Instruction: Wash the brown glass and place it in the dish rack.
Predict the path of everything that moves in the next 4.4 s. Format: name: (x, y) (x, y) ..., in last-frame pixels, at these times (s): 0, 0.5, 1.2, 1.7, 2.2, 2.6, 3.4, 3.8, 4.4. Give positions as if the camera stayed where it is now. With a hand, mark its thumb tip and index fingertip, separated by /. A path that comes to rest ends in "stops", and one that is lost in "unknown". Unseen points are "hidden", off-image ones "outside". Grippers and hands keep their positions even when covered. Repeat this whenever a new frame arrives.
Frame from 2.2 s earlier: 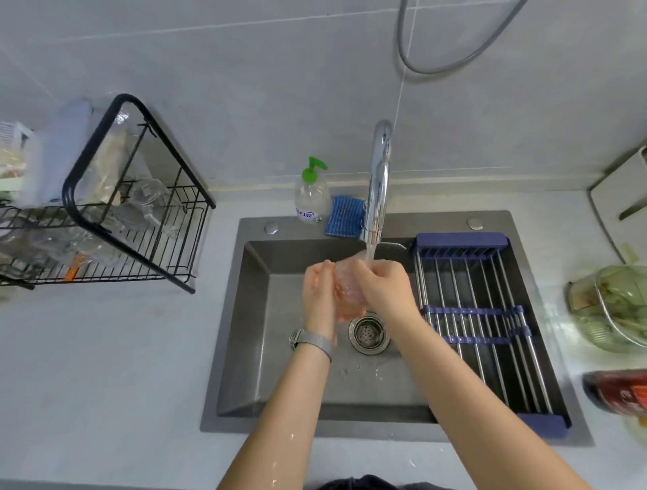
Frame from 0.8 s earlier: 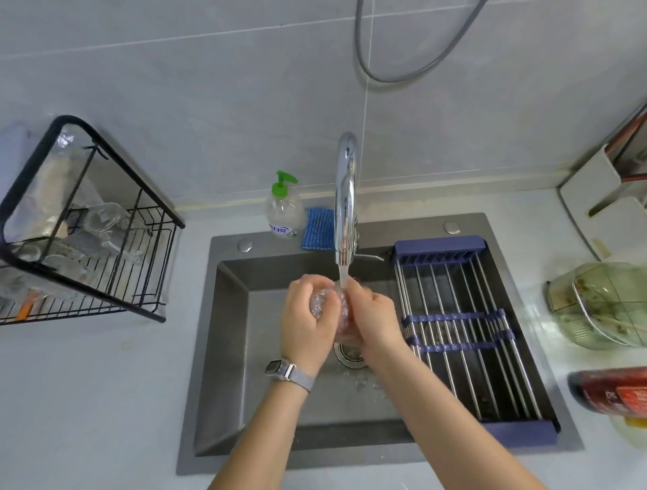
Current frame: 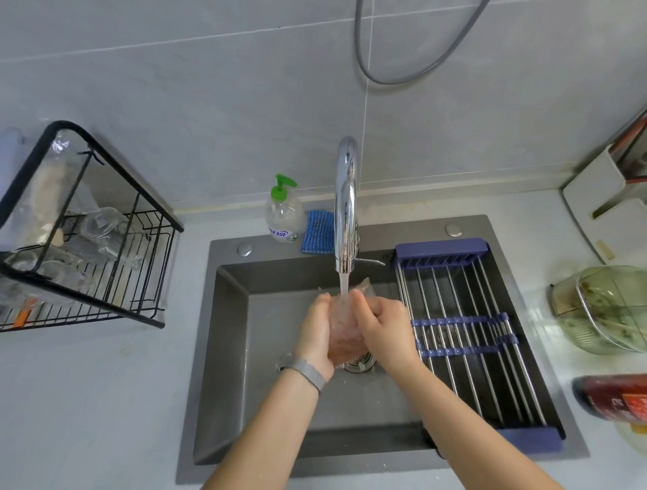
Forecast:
brown translucent glass: (347, 325) (337, 315) (337, 312) (343, 304) (340, 325) (351, 324) (336, 324) (335, 331) (343, 331)
left hand: (338, 292)/(361, 305) (323, 282)/(340, 291) (333, 296)/(339, 292) (321, 285)/(349, 293) (330, 296)/(359, 313) (339, 294)/(362, 315) (317, 297)/(332, 324) (319, 298)/(325, 332) (326, 295)/(339, 306)
right hand: (353, 290)/(366, 329) (333, 293)/(343, 332) (337, 273)/(351, 310) (326, 294)/(333, 314) (347, 323)/(345, 296) (353, 303)/(352, 306) (338, 320)/(336, 311) (343, 331)/(329, 309) (357, 320)/(356, 327)

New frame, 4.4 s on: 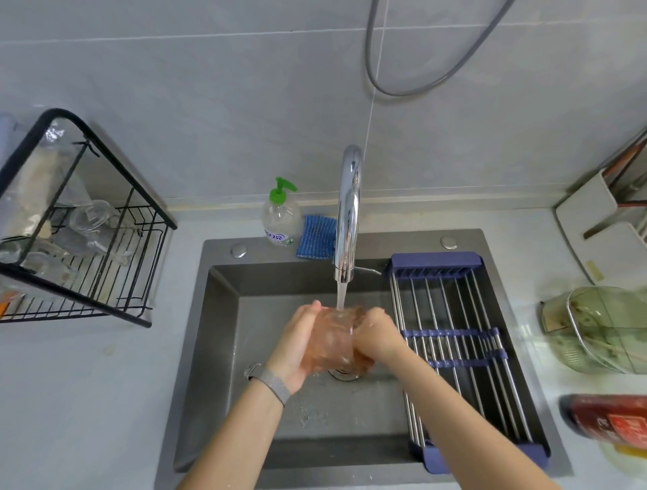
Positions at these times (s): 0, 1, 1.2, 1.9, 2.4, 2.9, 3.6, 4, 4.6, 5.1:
brown translucent glass: (336, 339) (327, 324) (335, 325) (338, 328) (329, 323) (330, 335) (330, 336) (324, 335) (317, 322) (322, 316)
left hand: (321, 302)/(333, 314) (310, 291)/(328, 300) (320, 291)/(336, 306) (325, 294)/(342, 314) (303, 294)/(334, 303) (324, 303)/(344, 323) (321, 303)/(334, 317) (309, 311)/(330, 330) (302, 293)/(331, 310) (306, 290)/(328, 301)
right hand: (350, 329)/(350, 336) (330, 329)/(329, 340) (344, 311)/(346, 318) (346, 322)/(340, 321) (330, 305)/(350, 325) (335, 309)/(333, 308) (332, 316)/(336, 317) (331, 330)/(322, 321) (306, 362)/(325, 346) (295, 342)/(305, 343)

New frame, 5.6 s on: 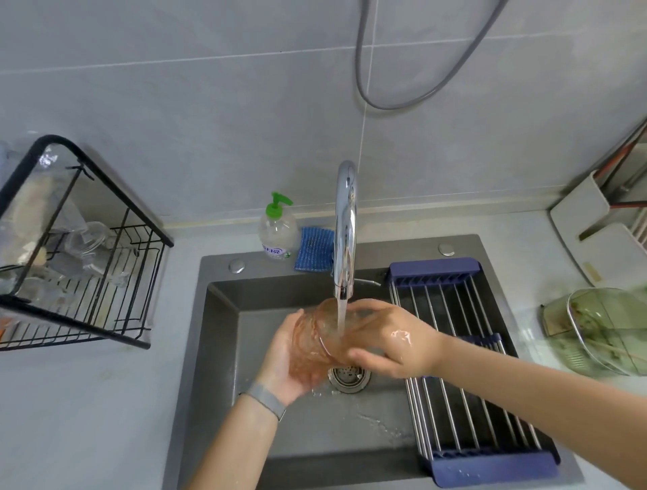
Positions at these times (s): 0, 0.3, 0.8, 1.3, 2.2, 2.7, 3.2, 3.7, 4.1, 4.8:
brown translucent glass: (321, 338) (335, 347) (325, 348) (329, 351) (319, 334) (333, 350) (332, 341) (344, 342) (348, 368) (366, 336)
left hand: (310, 309)/(337, 322) (320, 309)/(341, 332) (304, 312)/(333, 321) (318, 317)/(343, 329) (307, 304)/(324, 312) (321, 319)/(335, 339) (315, 327)/(342, 330) (310, 335)/(319, 333) (374, 357)/(355, 342) (332, 308)/(345, 319)
right hand: (343, 345)/(356, 351) (336, 323)/(331, 309) (326, 362)/(318, 344) (333, 326)/(333, 336) (346, 331)/(331, 325) (340, 332)/(360, 347) (326, 352)/(332, 309) (320, 371)/(344, 315) (335, 378)/(339, 334) (360, 329)/(356, 317)

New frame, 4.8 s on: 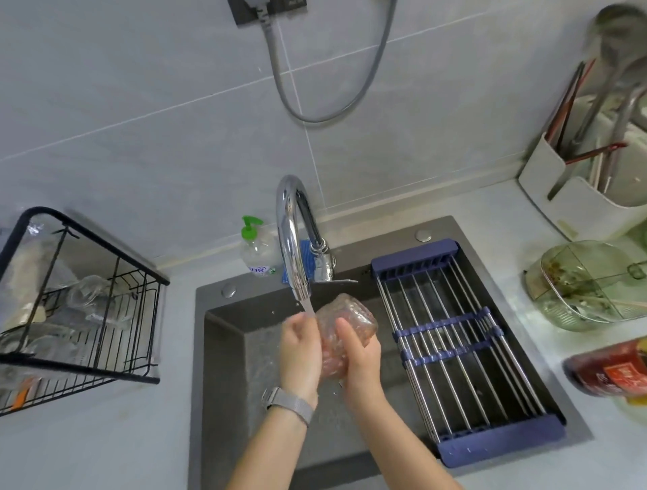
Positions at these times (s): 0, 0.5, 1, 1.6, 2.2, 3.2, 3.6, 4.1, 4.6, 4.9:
brown translucent glass: (342, 331) (333, 333) (327, 335) (315, 364) (308, 356) (303, 339) (314, 358) (315, 347) (305, 326) (321, 348)
left hand: (304, 311)/(321, 319) (302, 304)/(322, 317) (307, 319)/(323, 326) (311, 320)/(327, 333) (317, 339)/(317, 327) (318, 312)/(301, 320) (287, 291)/(296, 308) (289, 311)/(324, 321) (315, 323)/(293, 305) (293, 302)/(320, 316)
right hand: (330, 326)/(334, 316) (312, 313)/(314, 329) (315, 312)/(314, 323) (295, 353)/(296, 337) (324, 297)/(320, 293) (313, 298)/(302, 316) (307, 313)/(313, 320) (306, 306)/(321, 310) (310, 293)/(299, 314) (328, 298)/(302, 325)

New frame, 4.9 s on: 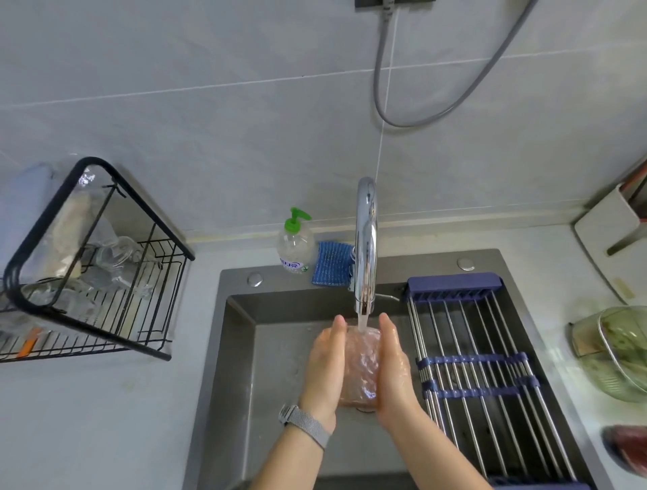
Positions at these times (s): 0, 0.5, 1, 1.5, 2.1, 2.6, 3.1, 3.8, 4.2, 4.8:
brown translucent glass: (361, 366) (362, 365) (365, 364) (361, 366) (350, 368) (346, 368) (345, 364) (361, 362) (365, 364) (347, 371)
left hand: (342, 312)/(361, 330) (336, 303)/(345, 318) (335, 316)/(357, 326) (365, 326)/(372, 335) (354, 327)/(361, 343) (350, 331)/(361, 349) (343, 332)/(336, 332) (339, 333)/(351, 326) (345, 339)/(373, 352) (372, 407)/(352, 351)
right hand: (377, 314)/(342, 337) (364, 327)/(349, 331) (364, 324)/(353, 330) (366, 325)/(367, 330) (378, 318)/(366, 327) (371, 316)/(357, 324) (362, 316)/(340, 330) (365, 341)/(359, 335) (370, 363)/(354, 335) (361, 335)/(344, 331)

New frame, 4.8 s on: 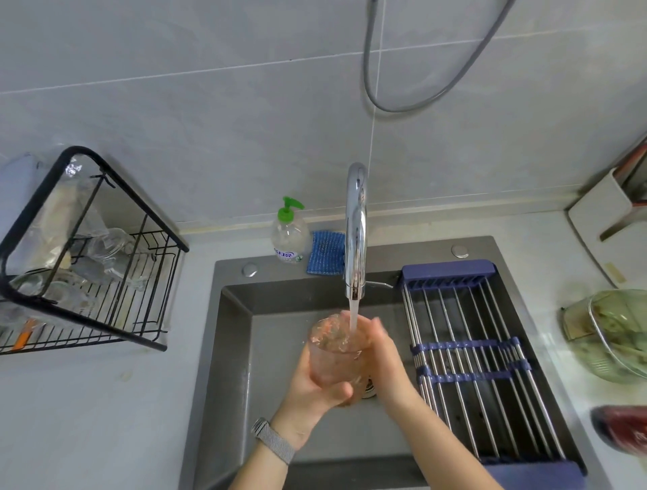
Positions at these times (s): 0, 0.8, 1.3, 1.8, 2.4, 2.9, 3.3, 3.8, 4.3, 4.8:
brown translucent glass: (340, 356) (339, 352) (364, 392) (392, 399) (407, 404) (402, 431) (387, 414) (183, 469) outside (35, 322)
left hand: (363, 390)/(345, 337) (367, 390)/(325, 332) (377, 449)/(354, 350) (294, 414)/(299, 408) (285, 442)/(291, 434) (291, 445)/(302, 441) (238, 479)/(246, 471) outside outside outside
right hand: (353, 320)/(336, 317) (360, 339)/(316, 367) (377, 349)/(338, 370) (395, 366)/(422, 370) (379, 393)/(424, 367) (373, 423)/(416, 390) (362, 403)/(397, 373) (159, 461)/(185, 420) outside (13, 323)/(38, 291)

